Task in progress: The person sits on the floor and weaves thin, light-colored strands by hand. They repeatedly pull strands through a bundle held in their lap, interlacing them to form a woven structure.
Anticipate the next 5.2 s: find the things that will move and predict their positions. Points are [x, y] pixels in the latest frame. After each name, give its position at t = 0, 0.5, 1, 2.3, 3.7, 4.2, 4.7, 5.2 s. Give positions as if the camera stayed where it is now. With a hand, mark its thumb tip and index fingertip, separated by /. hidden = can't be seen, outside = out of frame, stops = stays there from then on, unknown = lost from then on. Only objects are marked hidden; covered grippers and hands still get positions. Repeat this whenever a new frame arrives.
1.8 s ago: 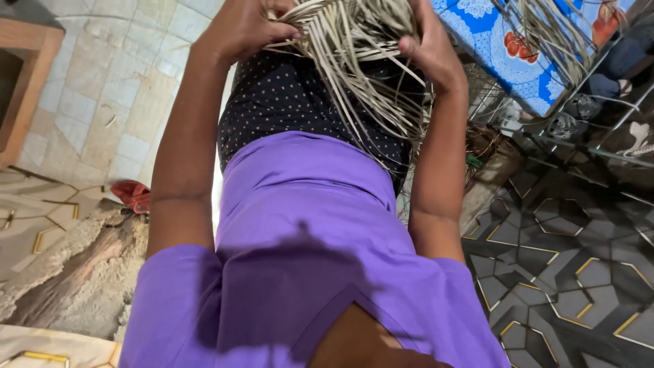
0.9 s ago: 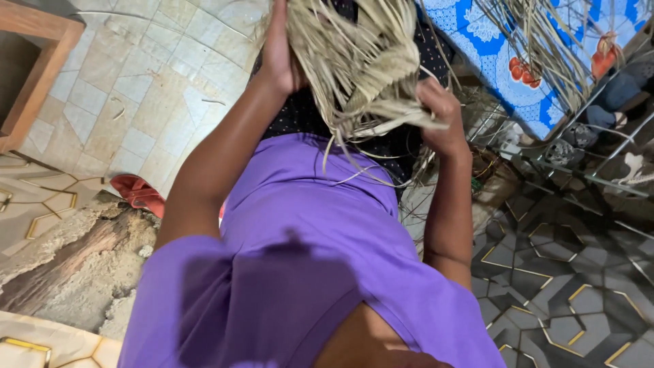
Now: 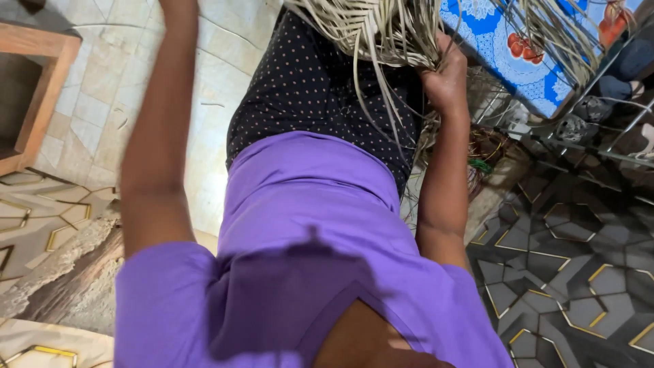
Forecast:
partly woven bundle of pale palm strands: [378, 29] [407, 28] [393, 25] [378, 30] [373, 35] [388, 29] [393, 26] [385, 32]
left hand: [298, 5]/[293, 6] outside/[379, 2] [408, 77]/[404, 73] [366, 48]/[366, 51] [358, 52]/[359, 60] [367, 50]/[374, 56] [368, 49]/[375, 56] [369, 55]/[376, 54]
right hand: [421, 66]/[419, 30] [417, 88]/[484, 19] [423, 90]/[423, 81] [364, 64]/[364, 70] [382, 88]/[383, 84] outside/[574, 363] outside/[560, 366] [348, 120]/[349, 126]

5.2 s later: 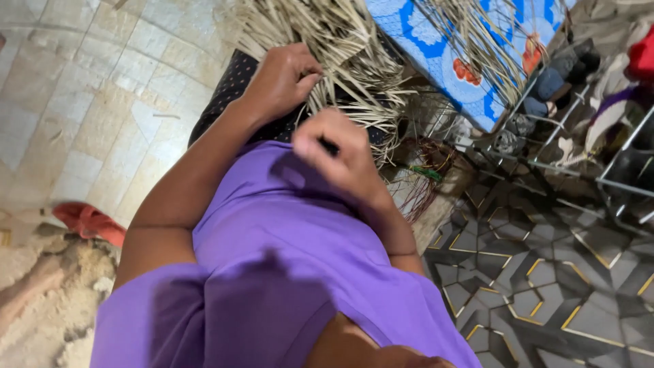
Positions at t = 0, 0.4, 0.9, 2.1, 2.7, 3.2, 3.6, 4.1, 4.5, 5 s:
partly woven bundle of pale palm strands: [332, 56] [316, 45] [314, 35] [323, 47] [322, 44] [313, 37] [312, 31] [307, 29] [321, 41] [324, 43]
left hand: [318, 76]/[324, 76] [315, 69]/[317, 74] [310, 70]/[310, 79] [319, 64]/[319, 75] [318, 65]/[321, 73] [318, 67]/[313, 79] [321, 63]/[321, 70] [323, 67]/[315, 72] [325, 65]/[319, 75] [325, 62]/[318, 73]
right hand: [295, 141]/[297, 146] [335, 76]/[330, 72] [317, 64]/[314, 62] [385, 114]/[371, 127] [323, 86]/[330, 91] [323, 52]/[320, 58] [329, 71]/[330, 56] [326, 38]/[331, 37] [322, 81]/[322, 84] [355, 67]/[355, 82]

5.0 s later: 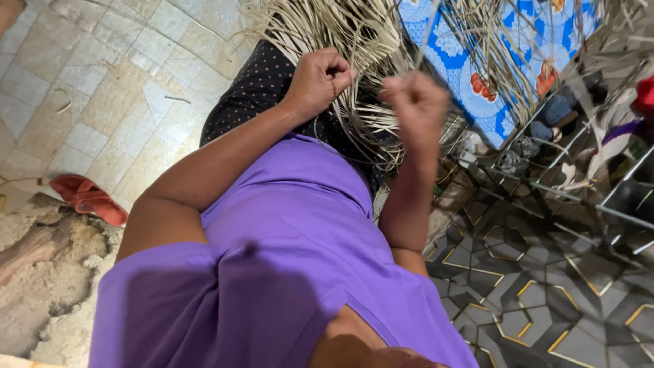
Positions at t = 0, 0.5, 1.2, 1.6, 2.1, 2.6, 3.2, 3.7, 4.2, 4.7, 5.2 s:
partly woven bundle of pale palm strands: [358, 53] [352, 53] [346, 47] [344, 46] [347, 47] [349, 49] [344, 47] [357, 51] [349, 46] [368, 68] [364, 60]
left hand: [354, 71]/[346, 81] [356, 76]/[349, 83] [350, 69]/[351, 74] [351, 76]/[346, 80] [353, 71]/[353, 75] [356, 71]/[356, 75] [352, 69]/[353, 76] [361, 68]/[356, 74] [356, 62]/[357, 67] [366, 67]/[364, 68] [363, 69]/[364, 70]
right hand: [387, 80]/[384, 94] [368, 70]/[366, 84] [362, 54]/[371, 53] [365, 47]/[370, 50] [363, 64]/[366, 62] [367, 53]/[367, 53] [366, 39]/[367, 34] [363, 85]/[362, 88] [575, 210]/[577, 190] [542, 147]/[591, 141] [374, 83]/[379, 75]

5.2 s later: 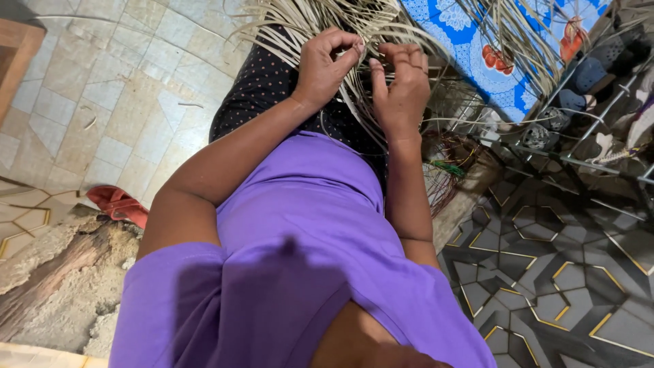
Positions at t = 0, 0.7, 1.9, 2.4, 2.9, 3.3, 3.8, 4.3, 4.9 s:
partly woven bundle of pale palm strands: [363, 36] [371, 44] [349, 43] [364, 36] [365, 43] [352, 37] [360, 37] [359, 43] [359, 33]
left hand: [362, 47]/[364, 47] [372, 61]/[368, 53] [292, 69]/[284, 92] [357, 53]/[352, 58] [350, 49]/[352, 57] [344, 50]/[341, 57] [350, 54]/[357, 58] [349, 50]/[348, 61] [351, 55]/[354, 63]
right hand: [376, 60]/[380, 51] [297, 78]/[300, 87] [350, 71]/[380, 94] [358, 62]/[360, 70] [354, 64]/[355, 70] [359, 49]/[359, 32] [350, 74]/[349, 70] [421, 64]/[401, 89] [363, 73]/[365, 84]

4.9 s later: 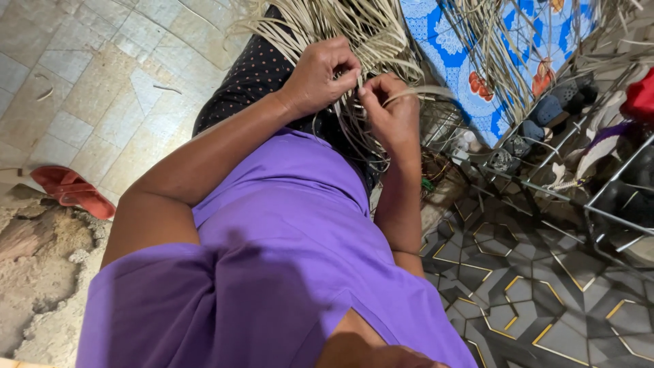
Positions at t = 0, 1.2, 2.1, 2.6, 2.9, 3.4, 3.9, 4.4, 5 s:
partly woven bundle of pale palm strands: [363, 49] [352, 38] [344, 39] [351, 42] [346, 39] [353, 46] [344, 39] [351, 43] [342, 32]
left hand: [352, 69]/[354, 77] [346, 68]/[352, 73] [347, 62]/[350, 67] [354, 57]/[346, 68] [352, 57]/[342, 71] [353, 61]/[342, 71] [349, 58]/[351, 60] [348, 54]/[350, 58] [349, 57]/[350, 63]
right hand: [362, 88]/[363, 99] [365, 58]/[355, 54] [356, 66]/[358, 84] [390, 63]/[399, 90] [353, 77]/[359, 88] [374, 39]/[370, 51] [358, 36]/[369, 40] [358, 59]/[363, 50] [371, 26]/[373, 23]

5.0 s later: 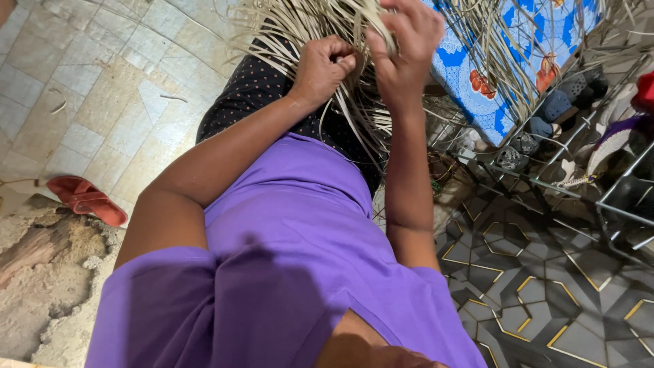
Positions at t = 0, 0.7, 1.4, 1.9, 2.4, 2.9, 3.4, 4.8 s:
partly woven bundle of pale palm strands: [342, 36] [348, 43] [351, 48] [354, 54] [357, 50] [362, 51] [353, 51] [365, 65]
left hand: [350, 60]/[351, 66] [352, 57]/[355, 64] [348, 49]/[350, 59] [354, 59]/[360, 62] [360, 64]/[363, 68] [367, 82]/[366, 73] [335, 53]/[346, 52] [354, 66]/[358, 72]
right hand: [371, 29]/[372, 25] [479, 161]/[502, 168] [629, 162]/[651, 172] [361, 88]/[359, 82] [370, 71]/[368, 70] [279, 83]/[280, 99] [359, 79]/[360, 95] [379, 73]/[376, 69]

